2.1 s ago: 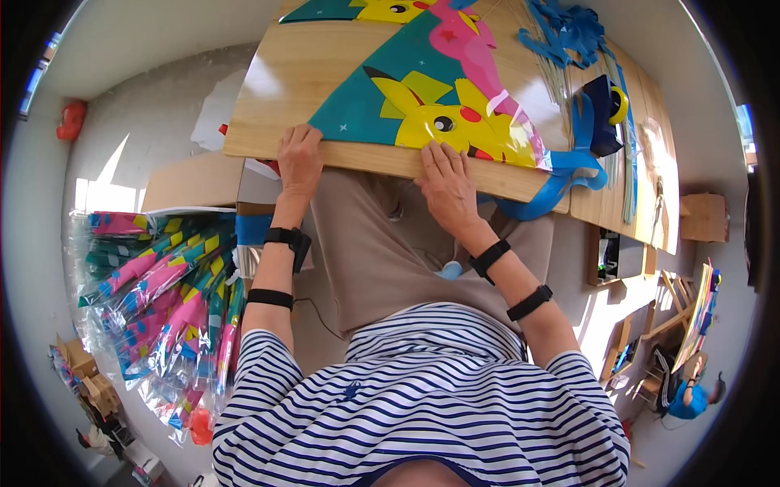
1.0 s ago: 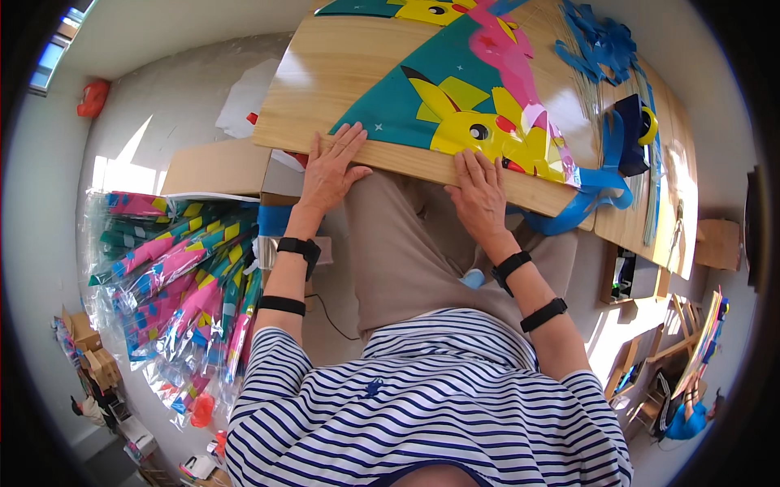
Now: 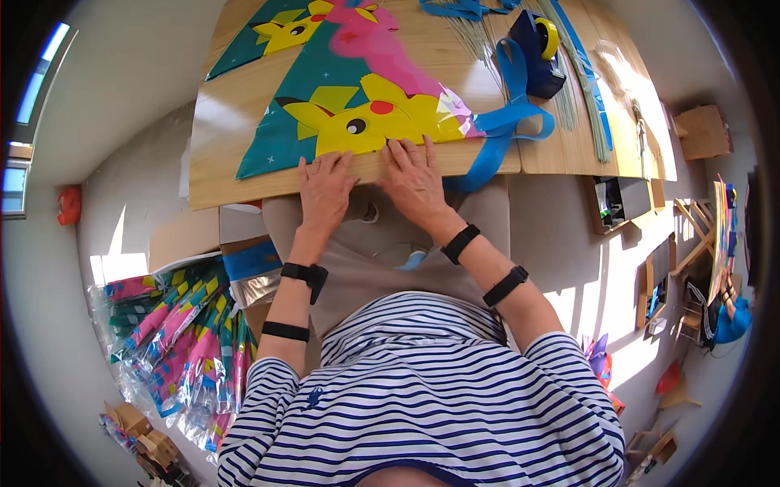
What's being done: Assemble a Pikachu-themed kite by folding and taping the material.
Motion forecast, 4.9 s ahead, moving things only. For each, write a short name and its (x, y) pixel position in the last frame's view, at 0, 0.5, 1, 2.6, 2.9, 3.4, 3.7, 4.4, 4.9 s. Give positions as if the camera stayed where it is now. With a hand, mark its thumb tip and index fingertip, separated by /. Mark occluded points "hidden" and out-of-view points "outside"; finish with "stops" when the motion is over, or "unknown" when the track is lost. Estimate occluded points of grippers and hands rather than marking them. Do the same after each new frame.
blue ribbon kite tails: (512, 119) (512, 119) (508, 121) (585, 110) (600, 109) (567, 111) (567, 111) (557, 113) (559, 115)
right hand: (382, 183)/(388, 148) (440, 169)/(452, 140) (497, 138)/(502, 138) (688, 104)/(669, 82) (713, 85)/(693, 80) (648, 89)/(651, 111) (553, 127)/(548, 139) (538, 111)/(537, 118) (530, 107)/(534, 115)

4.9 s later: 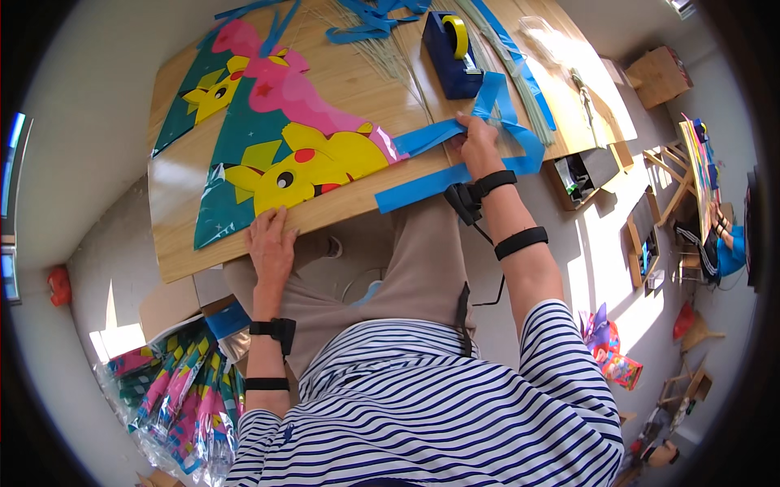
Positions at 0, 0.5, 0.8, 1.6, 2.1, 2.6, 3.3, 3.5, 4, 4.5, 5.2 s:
blue ribbon kite tails: (487, 110) (474, 122) (471, 124) (480, 124) (497, 113) (557, 116) (421, 66) (350, 34) (190, 144) (292, 161) (254, 141)
left hand: (294, 233)/(283, 210) (294, 235)/(282, 212) (299, 225)/(285, 197) (405, 202)/(392, 163) (405, 199)/(392, 164) (405, 197)/(395, 163) (418, 154)/(362, 95) (327, 99)/(296, 54) (236, 122)/(244, 111) (232, 123)/(244, 124) (161, 135)/(178, 121)
right hand: (456, 111)/(463, 117) (477, 105)/(480, 105) (475, 108)/(481, 108) (499, 106)/(503, 107) (527, 81)/(522, 80) (639, 92)/(638, 89) outside (224, 100)/(207, 86) (184, 204)/(213, 174) (407, 145)/(412, 123) (406, 153)/(406, 139)

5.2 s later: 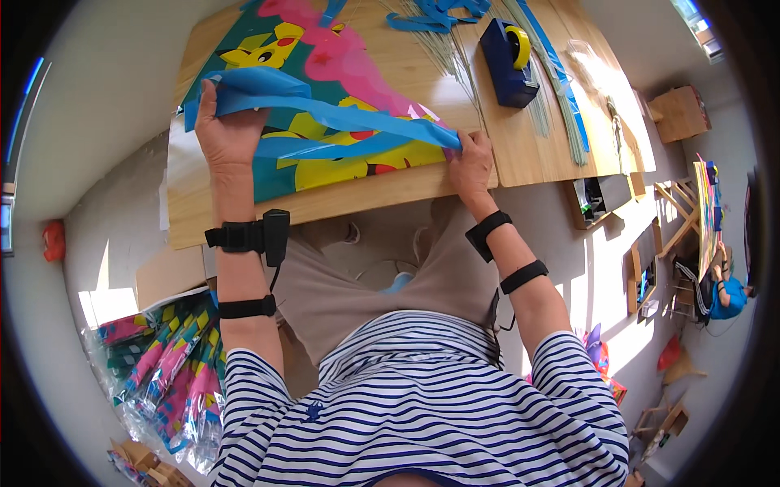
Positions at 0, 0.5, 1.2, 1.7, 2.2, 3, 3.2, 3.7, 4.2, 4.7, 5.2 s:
blue ribbon kite tails: (311, 107) (248, 139) (308, 143) (309, 142) (344, 150) (270, 164) (265, 164) (264, 163) (267, 170) (278, 170) (278, 166)
left hand: (207, 83)/(227, 71) (100, 156)/(121, 129) (286, 121)/(280, 104) (404, 126)/(407, 118) (392, 131)/(381, 131) (176, 182)/(170, 175) (161, 183)/(153, 178) (152, 184)/(152, 178) (173, 201)/(176, 196) (236, 188)/(228, 180) (233, 180)/(232, 168)
right hand: (452, 148)/(455, 136) (460, 149)/(462, 134) (461, 149)/(463, 133) (451, 150)/(455, 137) (452, 148)/(455, 133) (460, 148)/(462, 128) (462, 147)/(464, 128) (468, 147)/(468, 128) stops

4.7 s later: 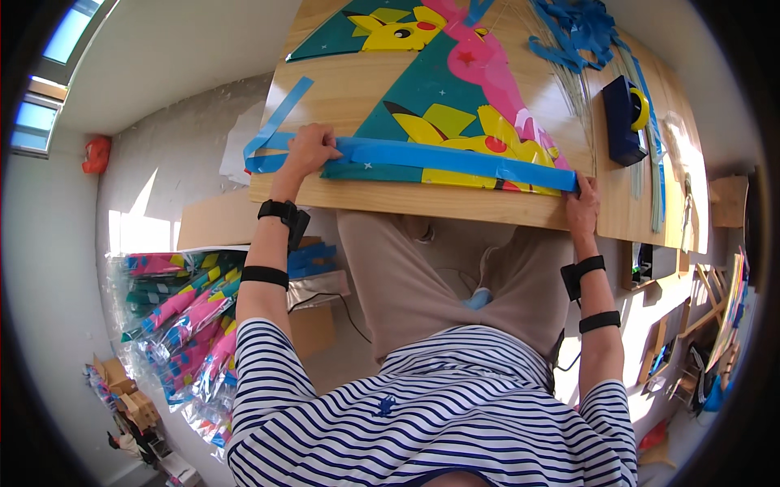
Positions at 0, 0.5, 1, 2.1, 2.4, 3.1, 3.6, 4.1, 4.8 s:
blue ribbon kite tails: (390, 152) (392, 148) (399, 150) (433, 167) (433, 166) (431, 172) (422, 173) stops
left hand: (337, 157)/(330, 147) (334, 147)/(336, 135) (323, 149)/(323, 140) (321, 164)/(324, 153) (320, 165)/(323, 155) (326, 168)/(325, 159) (328, 172)/(327, 161) (332, 172)/(330, 161) (331, 162)/(335, 158)

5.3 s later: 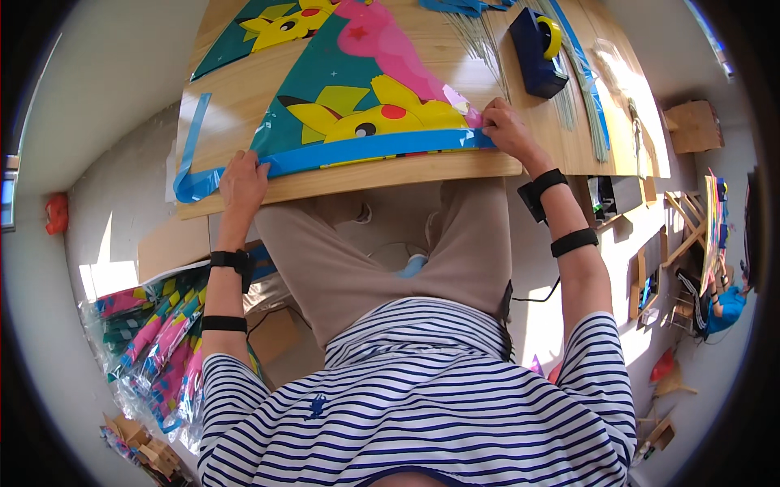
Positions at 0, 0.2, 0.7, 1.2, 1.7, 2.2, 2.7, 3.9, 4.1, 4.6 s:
left hand: (263, 168)/(255, 166) (269, 165)/(254, 166) (268, 165)/(252, 166) (268, 164)/(252, 166) (268, 163)/(253, 164) (303, 158)/(266, 161) (307, 155)/(268, 161) (350, 178)/(335, 150) (348, 182)/(331, 152) (346, 185)/(328, 151)
right hand: (486, 129)/(489, 126) (484, 129)/(488, 125) (482, 125)/(483, 124) (482, 126)/(483, 124) (483, 125)/(481, 120) (483, 128)/(483, 122) (356, 180)/(354, 133) (347, 198)/(343, 147) (357, 196)/(358, 144) (415, 180)/(430, 131)

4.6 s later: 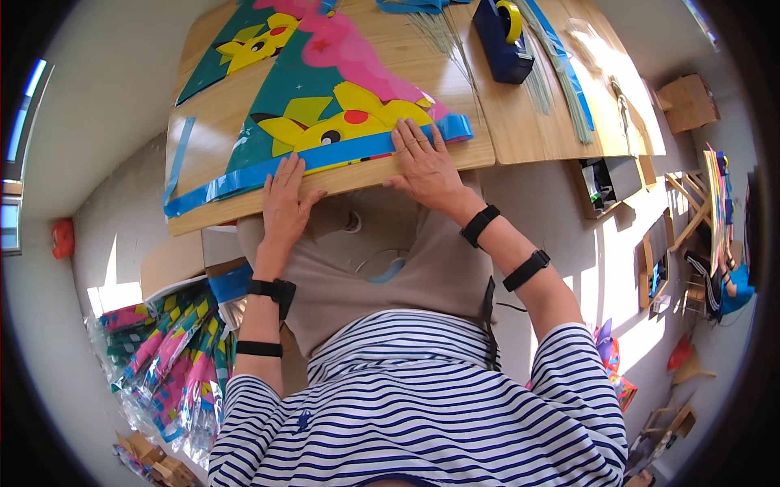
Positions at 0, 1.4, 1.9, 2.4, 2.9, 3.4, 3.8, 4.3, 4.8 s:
blue ribbon kite tails: (317, 157) (317, 157) (317, 157) (317, 157) (317, 157) (317, 157) (317, 157) (291, 153) (295, 126)
left hand: (320, 193)/(301, 161) (317, 195)/(301, 161) (314, 190)/(302, 162) (308, 181)/(302, 161) (312, 179)/(305, 161) (310, 189)/(301, 168) stops
right hand: (387, 181)/(397, 131) (416, 166)/(424, 123) (443, 156)/(454, 117) (453, 146)/(449, 121) (374, 163)/(371, 118) (336, 196)/(319, 155) (273, 169)/(263, 143) (250, 186)/(250, 172) (256, 153)/(253, 144)

